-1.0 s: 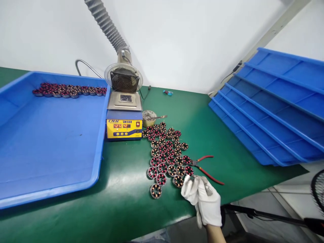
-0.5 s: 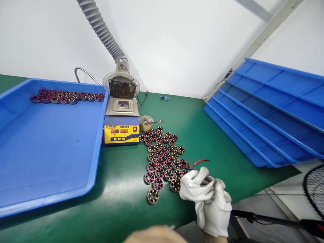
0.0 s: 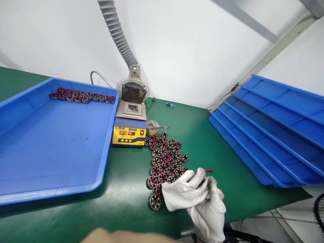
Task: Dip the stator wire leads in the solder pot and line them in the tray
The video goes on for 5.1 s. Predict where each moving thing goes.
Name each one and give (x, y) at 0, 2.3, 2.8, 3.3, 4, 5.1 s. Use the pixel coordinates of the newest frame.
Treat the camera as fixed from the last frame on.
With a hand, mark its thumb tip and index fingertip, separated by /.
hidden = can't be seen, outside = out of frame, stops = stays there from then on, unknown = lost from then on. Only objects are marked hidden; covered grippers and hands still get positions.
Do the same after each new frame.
pile of wound stators: (165, 162) (165, 162) (165, 162) (166, 165) (154, 156) hidden
right hand: (209, 178)/(206, 178) (103, 206)/(102, 198) unknown

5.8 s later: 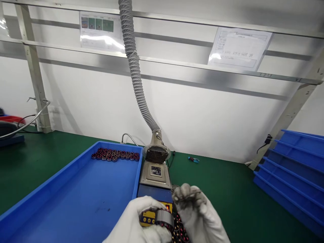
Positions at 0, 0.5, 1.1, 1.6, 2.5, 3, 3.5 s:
red-wound stator: (165, 219) (160, 214) (160, 210) (152, 207) (152, 212) (158, 211) (160, 216)
left hand: (152, 226)/(155, 204) (167, 225)/(163, 207) (155, 213)/(165, 208) (148, 209)/(156, 201) (148, 226)/(153, 197) (142, 218)/(152, 201) (135, 206)/(137, 190)
right hand: (195, 202)/(190, 197) (161, 213)/(158, 195) (164, 204)/(155, 192) (158, 207)/(155, 193) (160, 211)/(158, 203) (165, 207)/(157, 195) (169, 213)/(158, 201)

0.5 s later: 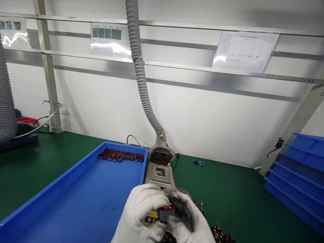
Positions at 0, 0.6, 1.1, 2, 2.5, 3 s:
red-wound stator: (166, 211) (166, 207) (158, 205) (159, 210) (164, 209) (166, 213)
left hand: (173, 221)/(169, 204) (162, 210)/(171, 205) (155, 206)/(162, 199) (155, 222)/(160, 195) (149, 214)/(158, 198) (142, 202)/(144, 187)
right hand: (168, 210)/(164, 194) (169, 202)/(161, 192) (164, 205)/(161, 191) (166, 208)/(164, 201) (171, 205)/(163, 194) (175, 210)/(164, 199)

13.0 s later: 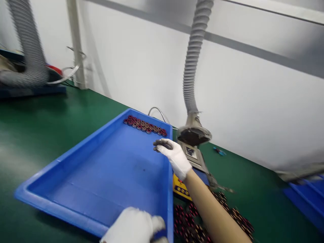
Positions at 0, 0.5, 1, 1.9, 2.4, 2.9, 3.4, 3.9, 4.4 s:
copper-wound stator: hidden outside outside (266, 221) (262, 218) (254, 218) (255, 217) (240, 217) (247, 220)
left hand: (164, 240)/(159, 236) (163, 229)/(160, 221) (241, 232)/(291, 234) (247, 213)/(280, 213) outside/(275, 223) (242, 205)/(262, 215) (230, 192)/(246, 190) (233, 203)/(250, 195) (233, 211)/(272, 213)
right hand: (155, 145)/(155, 142) outside (256, 238)/(257, 214) (311, 228)/(283, 200) (253, 211)/(233, 191) (257, 211)/(228, 189) (284, 229)/(233, 193) (258, 211)/(227, 193) (268, 221)/(229, 194)

